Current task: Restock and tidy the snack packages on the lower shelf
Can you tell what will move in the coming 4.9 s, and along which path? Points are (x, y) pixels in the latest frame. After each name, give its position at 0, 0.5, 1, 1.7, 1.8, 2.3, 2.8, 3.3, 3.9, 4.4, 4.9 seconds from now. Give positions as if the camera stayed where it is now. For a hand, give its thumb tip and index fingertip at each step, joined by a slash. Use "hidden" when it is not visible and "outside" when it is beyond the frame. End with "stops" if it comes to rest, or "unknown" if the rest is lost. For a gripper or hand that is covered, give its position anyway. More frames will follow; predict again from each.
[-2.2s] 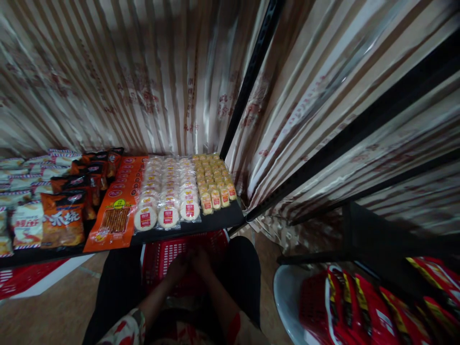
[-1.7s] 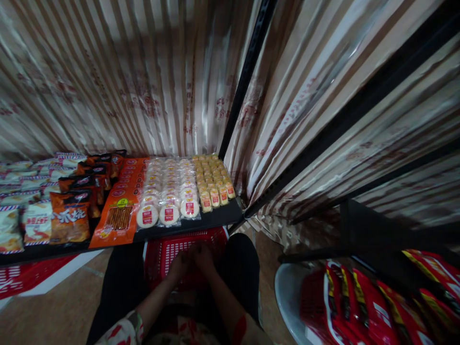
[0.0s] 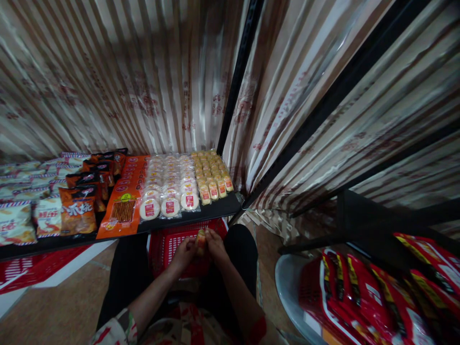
small yellow snack packet: (201, 241) (204, 236) (205, 233) (205, 224) (206, 223) (213, 216) (218, 212) (224, 198) (231, 190) (232, 185) (231, 183)
left hand: (200, 242)/(198, 242) (207, 242)/(206, 238) (207, 238)/(205, 233) (206, 230)/(204, 226) (207, 228)/(204, 225) (210, 222)/(210, 219) (215, 216)/(216, 213) (224, 206)/(224, 202) (227, 196)/(229, 194) stops
right hand: (205, 229)/(201, 229) (211, 227)/(209, 229) (210, 225)/(208, 221) (209, 226)/(208, 219) (210, 225)/(210, 218) (210, 223)/(215, 214) (218, 218)/(221, 207) (225, 207)/(228, 197) (230, 197)/(236, 191) (232, 191)/(239, 183) (232, 188)/(237, 182)

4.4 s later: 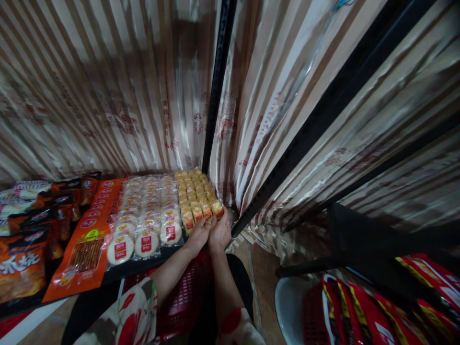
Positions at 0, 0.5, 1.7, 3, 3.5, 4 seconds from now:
small yellow snack packet: (217, 209) (216, 207) (217, 208) (208, 208) (209, 202) (209, 198)
left hand: (210, 222)/(211, 216) (210, 222)/(212, 217) (209, 225)/(214, 221) (201, 223)/(202, 209) (204, 219)/(203, 204) (202, 216)/(202, 201)
right hand: (217, 217)/(225, 207) (217, 214)/(223, 206) (215, 225)/(216, 213) (209, 213)/(212, 201) (208, 205)/(213, 197) (208, 204)/(214, 194)

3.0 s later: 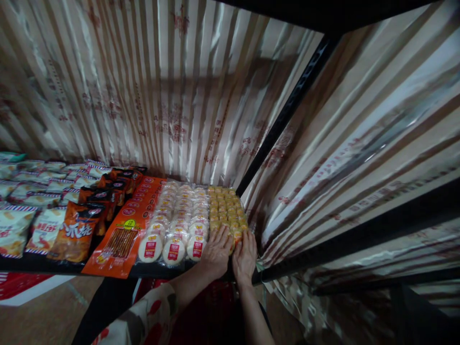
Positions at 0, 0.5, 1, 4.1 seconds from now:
small yellow snack packet: (239, 237) (242, 231) (243, 227) hidden
flat orange snack-stick package: (128, 227) (128, 227) (128, 227) (146, 228)
left hand: (230, 252)/(234, 237) (234, 248)/(235, 232) (234, 246)/(237, 229) (156, 181)/(158, 181)
right hand: (241, 244)/(245, 231) (241, 235)/(246, 226) (243, 234)/(248, 224) (164, 186)/(164, 184)

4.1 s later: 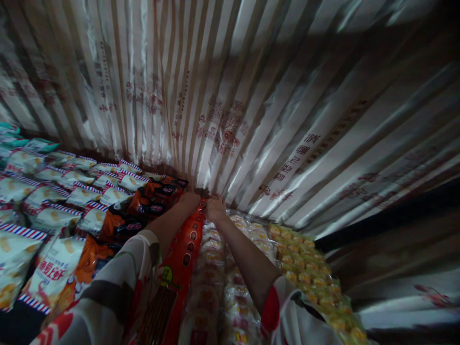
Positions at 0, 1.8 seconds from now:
left hand: (196, 204)/(196, 202) (193, 213)/(193, 210)

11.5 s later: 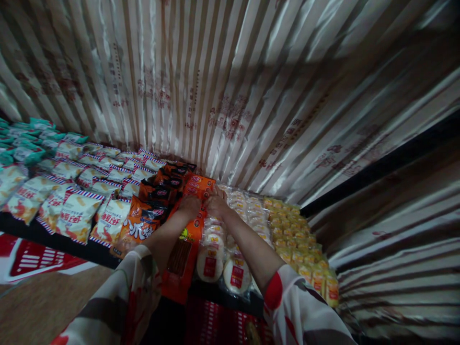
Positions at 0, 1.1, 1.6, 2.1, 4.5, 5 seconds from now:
left hand: (197, 205)/(198, 208) (199, 206)/(200, 207) (198, 206)/(199, 207) (198, 205)/(199, 207) (195, 220)/(195, 218) (194, 218)/(195, 216)
right hand: (197, 202)/(198, 195) (206, 215)/(201, 216) (207, 217)/(202, 215) (205, 211)/(204, 210) (203, 208)/(201, 208) (204, 211)/(200, 212)

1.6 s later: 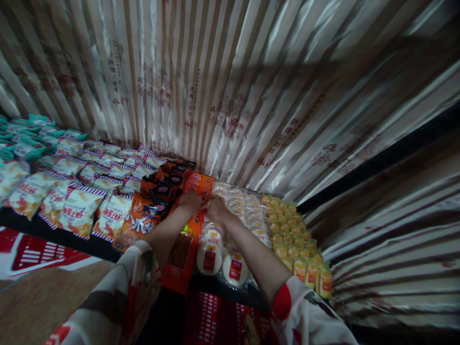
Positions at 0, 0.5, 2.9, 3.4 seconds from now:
left hand: (198, 203)/(199, 204) (198, 202)/(199, 204) (195, 217)/(195, 214) (194, 215)/(195, 213)
right hand: (207, 213)/(201, 212) (204, 207)/(204, 207) stops

